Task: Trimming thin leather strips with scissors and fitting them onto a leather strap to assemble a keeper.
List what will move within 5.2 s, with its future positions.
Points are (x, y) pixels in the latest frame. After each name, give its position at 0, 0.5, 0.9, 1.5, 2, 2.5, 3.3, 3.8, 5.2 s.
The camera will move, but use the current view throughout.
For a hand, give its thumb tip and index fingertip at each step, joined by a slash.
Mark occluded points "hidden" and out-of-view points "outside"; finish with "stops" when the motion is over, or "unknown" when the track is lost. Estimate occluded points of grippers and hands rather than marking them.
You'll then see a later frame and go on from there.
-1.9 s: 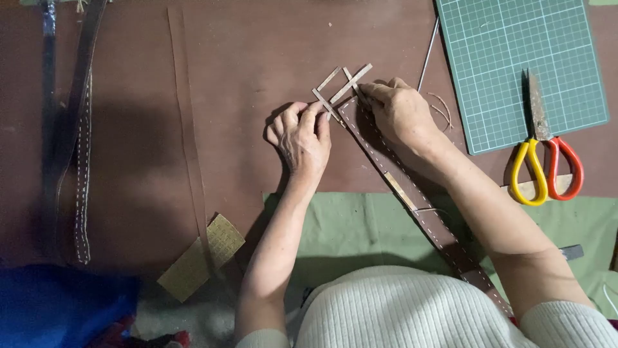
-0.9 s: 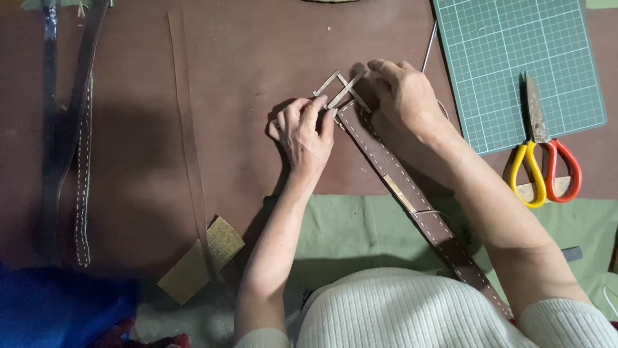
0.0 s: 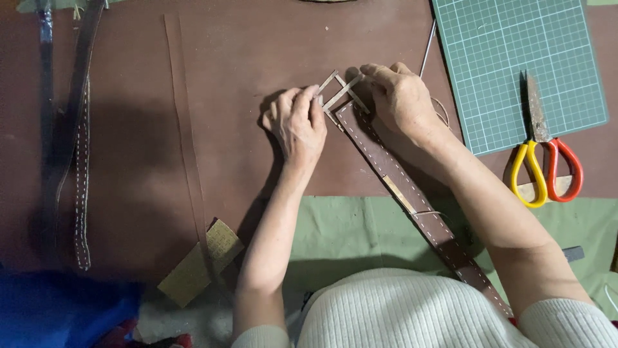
left hand: (317, 97)/(317, 89) (326, 86)/(325, 80) (328, 87)/(327, 82) (328, 87)/(329, 80) (329, 87)/(330, 80) (330, 88)/(332, 81) (308, 110)/(307, 104) (305, 103)/(315, 89) (332, 101)/(331, 98)
right hand: (373, 83)/(363, 68) (366, 93)/(356, 79) (365, 94)/(355, 80) (368, 106)/(360, 98) (369, 108)/(360, 99) (369, 107)/(360, 98) (371, 105)/(365, 98) (368, 81)/(353, 65) (385, 74)/(380, 61)

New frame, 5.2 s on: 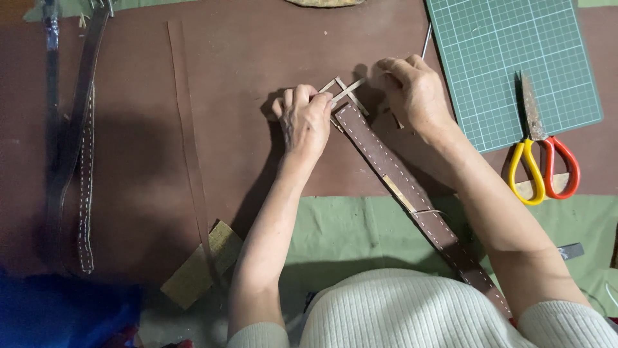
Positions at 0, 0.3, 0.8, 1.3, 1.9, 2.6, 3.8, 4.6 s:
thin tan strip: (347, 92) (349, 92) (324, 104) (349, 132) (357, 140) (352, 142) (358, 158) (359, 160)
scissors with yellow and red handles: (537, 139) (537, 139) (543, 141) (551, 145) (547, 143) (597, 150) (433, 232) (432, 230)
left hand: (332, 104)/(332, 100) (333, 102)/(332, 101) (338, 128)/(339, 127) (360, 160)/(356, 154) (369, 167)/(360, 154) (366, 166)/(359, 158) (374, 190)/(369, 183) (376, 189)/(372, 184)
right hand: (385, 77)/(380, 64) (419, 81)/(411, 66) (523, 165)/(531, 142) (512, 193)/(532, 165) (534, 182)/(552, 153) (565, 201)/(596, 166) (398, 271)/(426, 205) (399, 261)/(422, 206)

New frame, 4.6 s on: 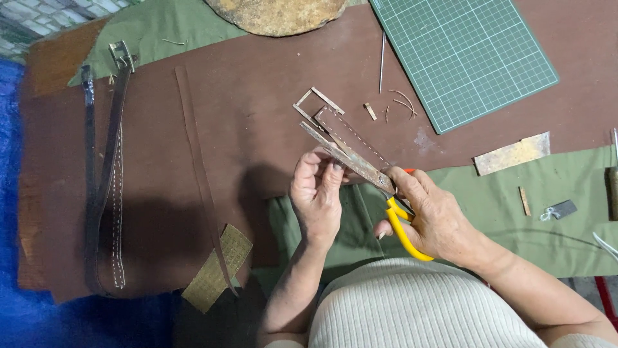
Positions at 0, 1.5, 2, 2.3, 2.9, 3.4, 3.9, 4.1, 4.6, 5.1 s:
right hand: (374, 227)/(386, 175) (377, 211)/(382, 173) (382, 208)/(383, 173) (373, 223)/(385, 175) (374, 209)/(382, 178) (373, 211)/(388, 171) (372, 223)/(387, 170) (372, 220)/(386, 170) (370, 216)/(384, 174) (368, 220)/(383, 175)

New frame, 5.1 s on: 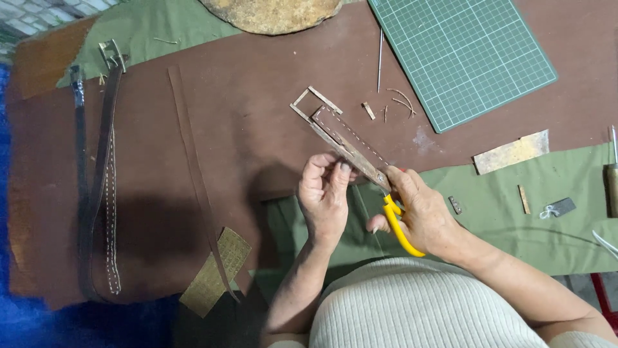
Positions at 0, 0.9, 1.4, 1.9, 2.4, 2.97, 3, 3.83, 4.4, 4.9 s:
thin tan strip: (330, 142) (327, 143) (337, 133) (338, 118) (345, 121) (345, 126) (346, 126) (339, 125) stops
scissors with yellow and red handles: (384, 187) (384, 186) (390, 183) (400, 178) (405, 178) (404, 178) (404, 177) (398, 178) stops
left hand: (346, 162)/(344, 160) (338, 164)/(336, 161) (347, 155)/(344, 151) (357, 145)/(351, 139) (359, 144)/(354, 137) (360, 149)/(356, 141) (360, 149)/(355, 141) (350, 149)/(347, 143) stops
right hand: (369, 222)/(383, 176) (368, 218)/(379, 176) (373, 208)/(387, 171) (375, 217)/(397, 155) (380, 208)/(401, 153) (381, 206)/(399, 157) (382, 206)/(399, 157) (377, 212)/(394, 159) (382, 203)/(393, 166) (376, 220)/(394, 165)

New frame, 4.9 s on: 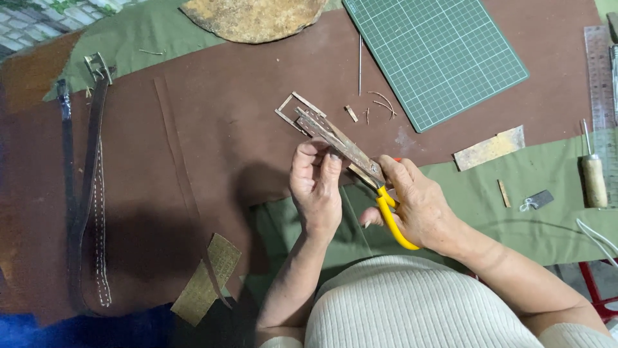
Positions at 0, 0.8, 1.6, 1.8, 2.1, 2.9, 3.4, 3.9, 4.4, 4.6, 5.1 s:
right hand: (361, 218)/(376, 164) (366, 206)/(376, 165) (357, 216)/(371, 164) (362, 209)/(370, 164) (362, 204)/(370, 165) (360, 194)/(367, 168) (364, 219)/(379, 165) (361, 210)/(375, 162) (359, 213)/(372, 162) (363, 210)/(375, 167) (360, 218)/(369, 169)

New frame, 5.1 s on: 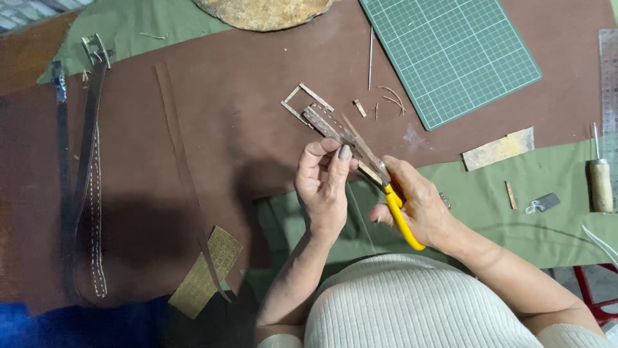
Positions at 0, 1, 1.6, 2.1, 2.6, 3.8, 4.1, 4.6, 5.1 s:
thin tan strip: (330, 132) (329, 132) (282, 141) (264, 144) (270, 131) (308, 94) (308, 97) stops
scissors with yellow and red handles: (386, 180) (447, 128) (553, 94) (584, 73) hidden (497, 102) stops
left hand: (344, 151)/(339, 147) (340, 148)/(338, 135) (297, 155)/(294, 146) (272, 163)/(272, 155) (273, 150)/(271, 143) (273, 110)/(272, 104) (284, 113)/(282, 110) (285, 111)/(285, 109) (288, 111)/(289, 109)
right hand: (367, 216)/(377, 166) (416, 151)/(436, 119) (540, 111)/(559, 93) (572, 86)/(583, 68) unknown

